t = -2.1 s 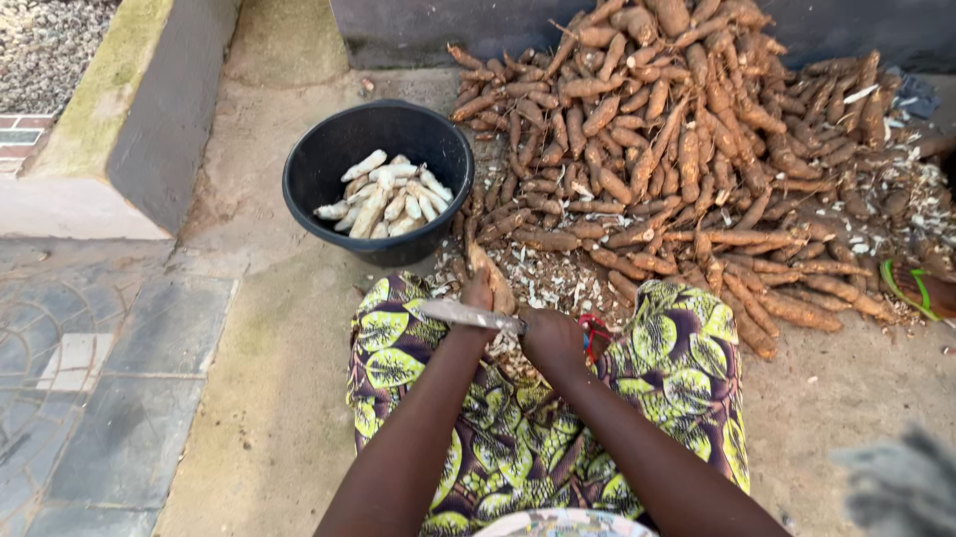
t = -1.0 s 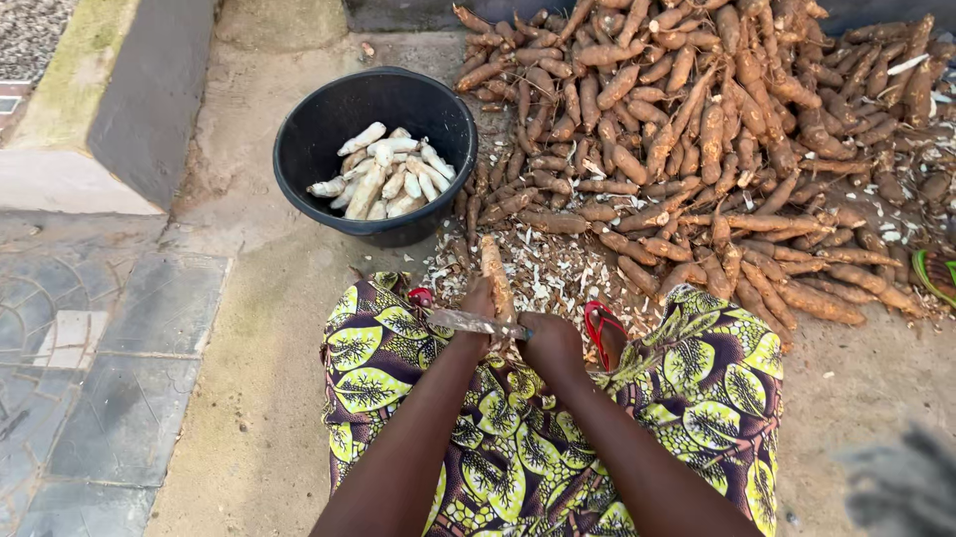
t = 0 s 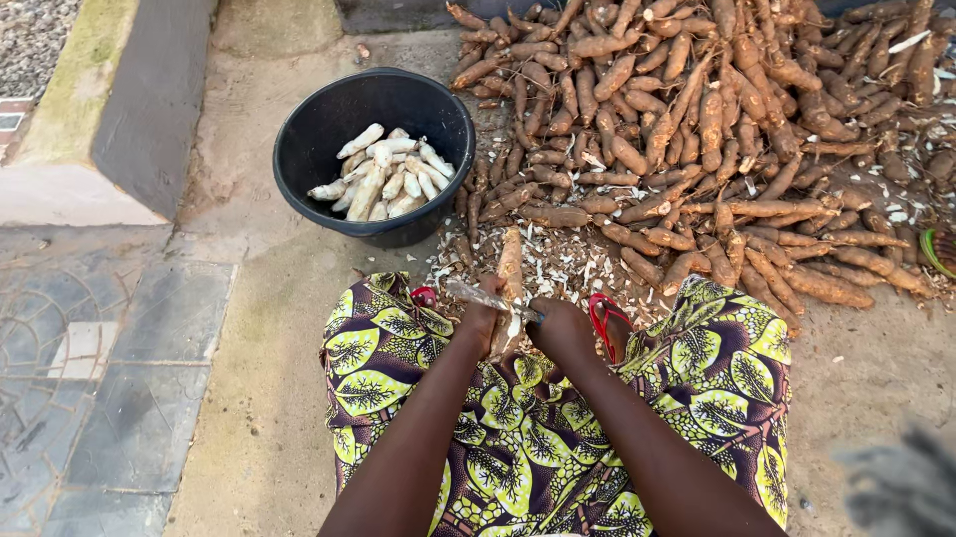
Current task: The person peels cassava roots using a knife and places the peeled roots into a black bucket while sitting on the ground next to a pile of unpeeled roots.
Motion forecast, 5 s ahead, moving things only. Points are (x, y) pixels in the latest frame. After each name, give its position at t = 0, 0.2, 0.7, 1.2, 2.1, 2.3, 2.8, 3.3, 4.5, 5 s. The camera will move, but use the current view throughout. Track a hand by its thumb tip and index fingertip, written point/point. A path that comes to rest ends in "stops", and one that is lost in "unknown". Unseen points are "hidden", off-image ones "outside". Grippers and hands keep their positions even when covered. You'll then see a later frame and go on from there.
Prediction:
long cassava root: (509, 288) (509, 303) (508, 310) (505, 310) (512, 325) (506, 330) (493, 341) (498, 349) (483, 294) (481, 289)
knife with blue handle: (496, 303) (544, 294) (519, 274) (521, 277) (512, 294) (504, 294) (522, 288) (553, 290) (473, 336) (473, 318)
left hand: (499, 278)/(513, 293) (503, 287)/(516, 303) (500, 277)/(516, 295) (494, 285)/(511, 300) (500, 287)/(520, 297) (496, 288)/(513, 303) (491, 299)/(496, 300) (504, 312)/(518, 313) (467, 273)/(480, 285) (464, 274)/(481, 275)
right hand: (533, 329)/(539, 322) (555, 319)/(555, 313) (553, 309)/(549, 306) (560, 312)/(556, 304) (550, 315)/(547, 311) (549, 319)/(541, 309) (541, 302)/(536, 297) (560, 316)/(559, 310) (505, 343)/(519, 336) (506, 345)/(511, 341)

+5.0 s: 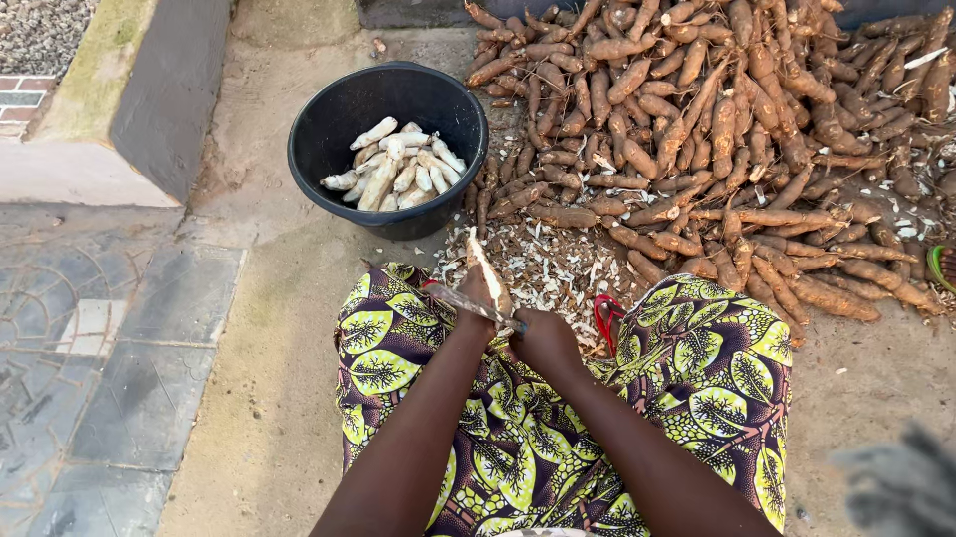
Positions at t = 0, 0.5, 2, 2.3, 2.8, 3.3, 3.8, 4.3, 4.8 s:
long cassava root: (490, 283) (492, 284) (507, 283) (529, 285) (521, 288) (518, 292) (526, 300) (524, 313) (524, 332)
knife with blue handle: (481, 310) (514, 298) (523, 290) (524, 288) (515, 282) (520, 294) (518, 278) (544, 280) (551, 270)
left hand: (473, 267)/(490, 270) (474, 272)/(491, 274) (490, 269)/(510, 279) (515, 273)/(535, 281) (499, 274)/(522, 281) (509, 281)/(513, 284) (513, 285)/(516, 291) (513, 287)/(521, 291) (531, 301)/(531, 294)
right hand: (513, 339)/(518, 335) (539, 319)/(540, 316) (535, 335)/(542, 335) (541, 314)/(545, 310) (541, 318)/(541, 308) (537, 328)/(541, 322) (543, 320)/(545, 313) (554, 304)/(560, 305) (570, 305)/(569, 295)

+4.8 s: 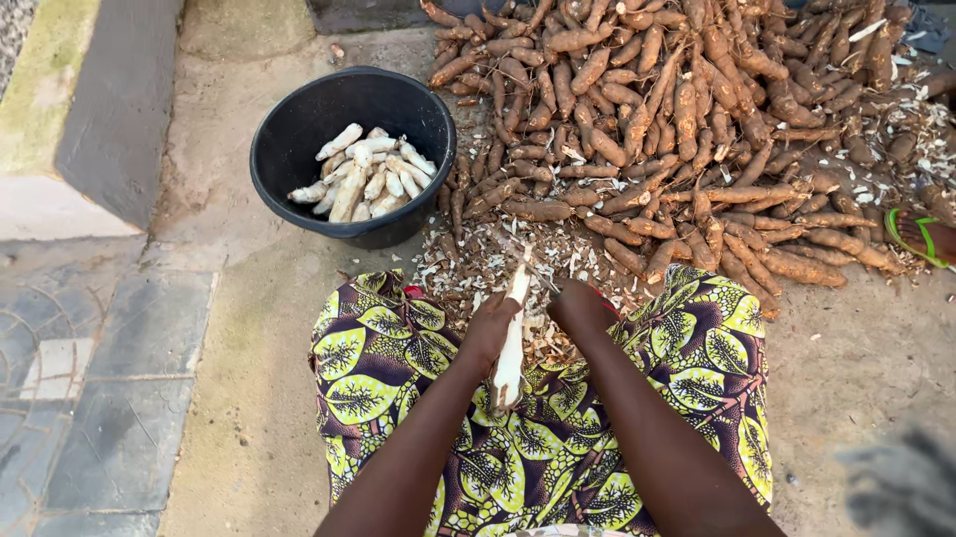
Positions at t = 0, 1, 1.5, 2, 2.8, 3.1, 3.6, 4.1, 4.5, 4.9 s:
long cassava root: (511, 336) (508, 336) (497, 306) (502, 318) (512, 329) (509, 336) (512, 342) (499, 354) (479, 343) (477, 289)
knife with blue handle: (535, 272) (547, 286) (492, 296) (486, 290) (501, 272) (524, 281) (508, 290) (517, 274) (518, 278) (519, 282)
left hand: (516, 304)/(515, 296) (508, 314)/(515, 319) (483, 277)/(498, 286) (488, 290)/(503, 295) (503, 291)/(508, 278) (504, 297)/(503, 284) (509, 300)/(509, 289) (502, 313)/(507, 306) (473, 303)/(486, 304) (465, 272)/(481, 278)
right hand: (555, 305)/(554, 295) (557, 305)/(560, 297) (531, 317)/(530, 312) (529, 315)/(525, 311) (531, 312)/(530, 301) (540, 310)/(542, 299) (534, 324)/(536, 314) (558, 308)/(549, 295) (548, 322)/(554, 314) (528, 326)/(538, 319)

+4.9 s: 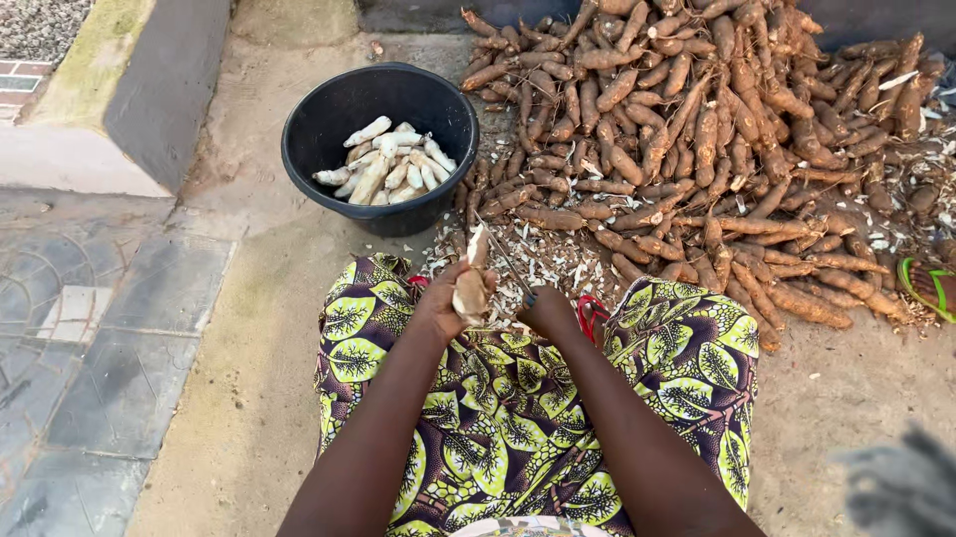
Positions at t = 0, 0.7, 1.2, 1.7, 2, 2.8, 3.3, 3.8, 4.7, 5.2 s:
long cassava root: (474, 274) (479, 279) (478, 267) (487, 263) (491, 272) (493, 270) (500, 281) (486, 298) (497, 304) (505, 318)
knife with blue handle: (515, 274) (473, 308) (466, 313) (478, 303) (495, 302) (492, 284) (489, 286) (507, 289) (540, 278) (534, 278)
left hand: (464, 257)/(479, 265) (469, 264)/(478, 268) (466, 257)/(475, 246) (471, 265)/(471, 258) (473, 271)/(483, 265) (476, 264)/(487, 271) (479, 282)/(495, 292) (475, 283)/(493, 288) (489, 282)/(501, 293) (498, 291)/(506, 295)
right hand: (520, 317)/(531, 312) (520, 314)/(518, 311) (507, 326)/(511, 321) (512, 325)/(511, 321) (512, 342)/(517, 332) (524, 305)/(522, 293) (510, 320)/(512, 313) (509, 322)/(515, 321) (544, 300)/(543, 287) (543, 301)/(545, 294)

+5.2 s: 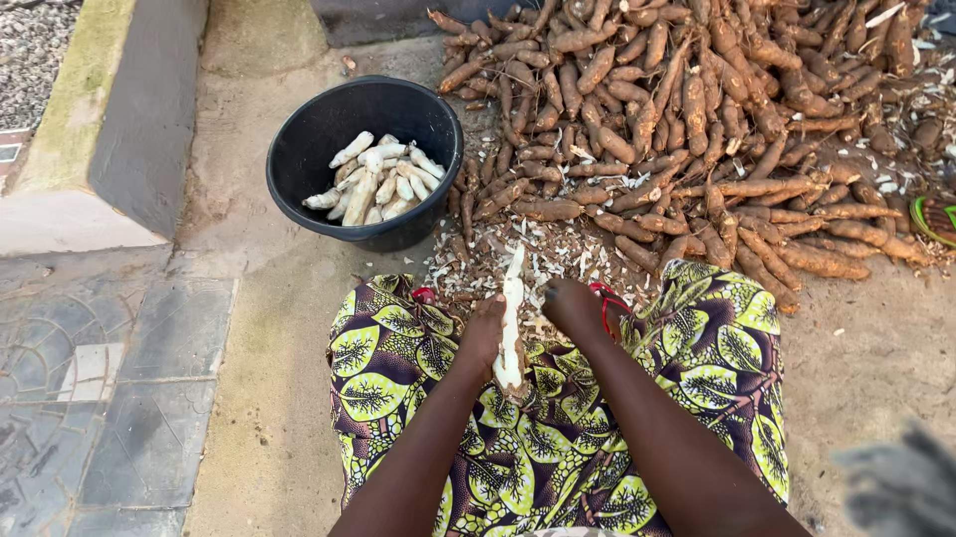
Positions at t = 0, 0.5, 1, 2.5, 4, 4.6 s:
long cassava root: (511, 325) (515, 339) (485, 306) (472, 273) (500, 288) (504, 298)
knife with blue handle: (535, 280) (511, 276) (536, 292) (463, 347) (508, 291) (534, 276)
left hand: (500, 299)/(509, 301) (507, 313)/(505, 312) (470, 292)/(490, 297) (463, 258)/(468, 258) (486, 276)/(490, 277) (490, 286)/(506, 294)
right hand: (547, 303)/(548, 295) (549, 309)/(546, 302) (532, 315)/(547, 306) (509, 347)/(518, 339) (536, 324)/(538, 316) (540, 327)/(547, 316)

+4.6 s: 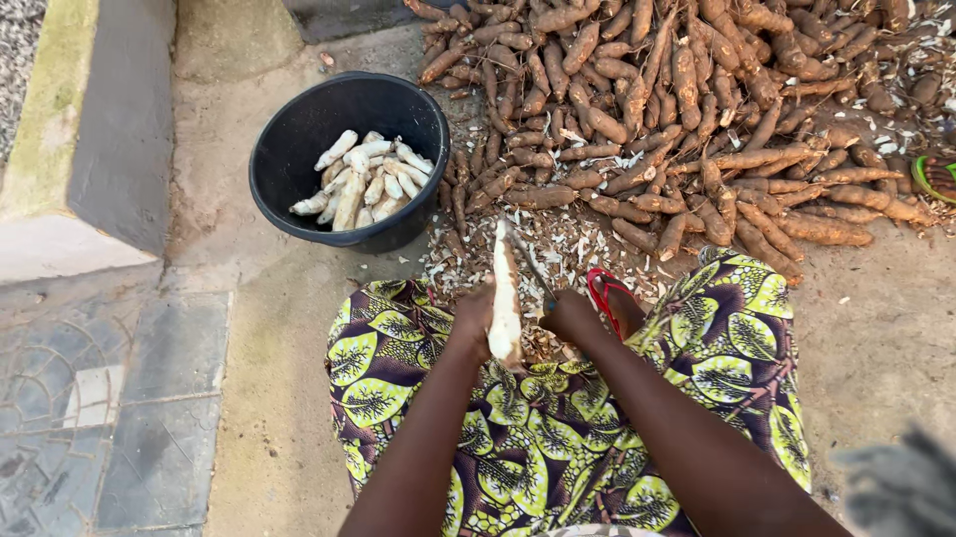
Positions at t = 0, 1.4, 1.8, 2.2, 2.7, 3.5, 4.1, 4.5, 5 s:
long cassava root: (505, 295) (496, 301) (502, 303) (506, 306) (511, 317) (523, 332) (519, 307) (470, 285) (469, 278)
knife with blue handle: (535, 270) (511, 272) (510, 273) (505, 286) (543, 274) (565, 277) (562, 259) (528, 305) (478, 340)
left hand: (490, 284)/(507, 291) (487, 281)/(503, 280) (495, 287)/(509, 286) (506, 296)/(515, 294) (509, 292)/(510, 283) (520, 308)/(513, 298) (516, 289)/(526, 290) (444, 265)/(488, 264) (463, 258)/(472, 257)
right hand: (543, 322)/(551, 311) (558, 303)/(552, 297) (556, 301)/(548, 294) (557, 307)/(545, 291) (564, 296)/(558, 294) (581, 309)/(578, 303) (557, 311)/(565, 306) (523, 327)/(530, 319) (526, 348)/(525, 340)

